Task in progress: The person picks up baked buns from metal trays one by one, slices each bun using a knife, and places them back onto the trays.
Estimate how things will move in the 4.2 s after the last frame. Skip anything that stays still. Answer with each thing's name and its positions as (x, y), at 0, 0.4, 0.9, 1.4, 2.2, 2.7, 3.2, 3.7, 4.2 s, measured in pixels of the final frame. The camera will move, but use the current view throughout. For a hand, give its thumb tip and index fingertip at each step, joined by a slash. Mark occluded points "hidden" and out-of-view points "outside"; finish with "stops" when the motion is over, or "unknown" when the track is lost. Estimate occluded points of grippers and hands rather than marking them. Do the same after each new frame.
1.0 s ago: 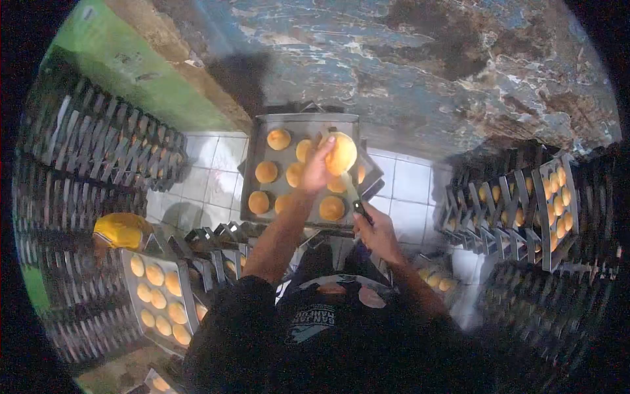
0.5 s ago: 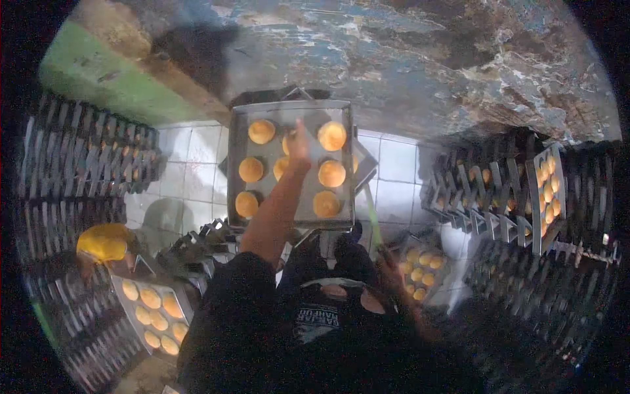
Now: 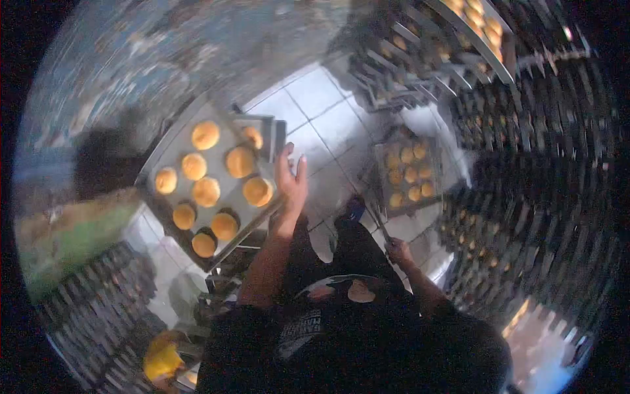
long knife with black handle: (380, 225) (406, 225) (408, 245) (445, 212) (308, 154) (287, 131) (262, 97) (190, 130) (205, 131)
metal tray of buns: (411, 174) (411, 174) (408, 174) (403, 168) (199, 186) (192, 186) stops
round golden bun: (427, 189) (427, 189) (428, 187) (428, 191) (221, 164) (221, 152) (221, 143) (151, 153) (180, 142)
left hand: (302, 159)/(291, 148) (379, 189)/(370, 186) (386, 185)/(379, 183) (374, 181)/(368, 175) (200, 249)/(200, 243) (215, 149)/(209, 144) (221, 133)/(217, 135) (143, 154)/(152, 136) (161, 135)/(173, 121)
right hand: (388, 240)/(384, 243) (406, 247)/(408, 246) (410, 266)/(410, 266) (442, 235)/(440, 229) (336, 203)/(338, 201) (321, 170)/(320, 163) (289, 114)/(284, 111) (235, 161)/(227, 139) (246, 162)/(230, 136)

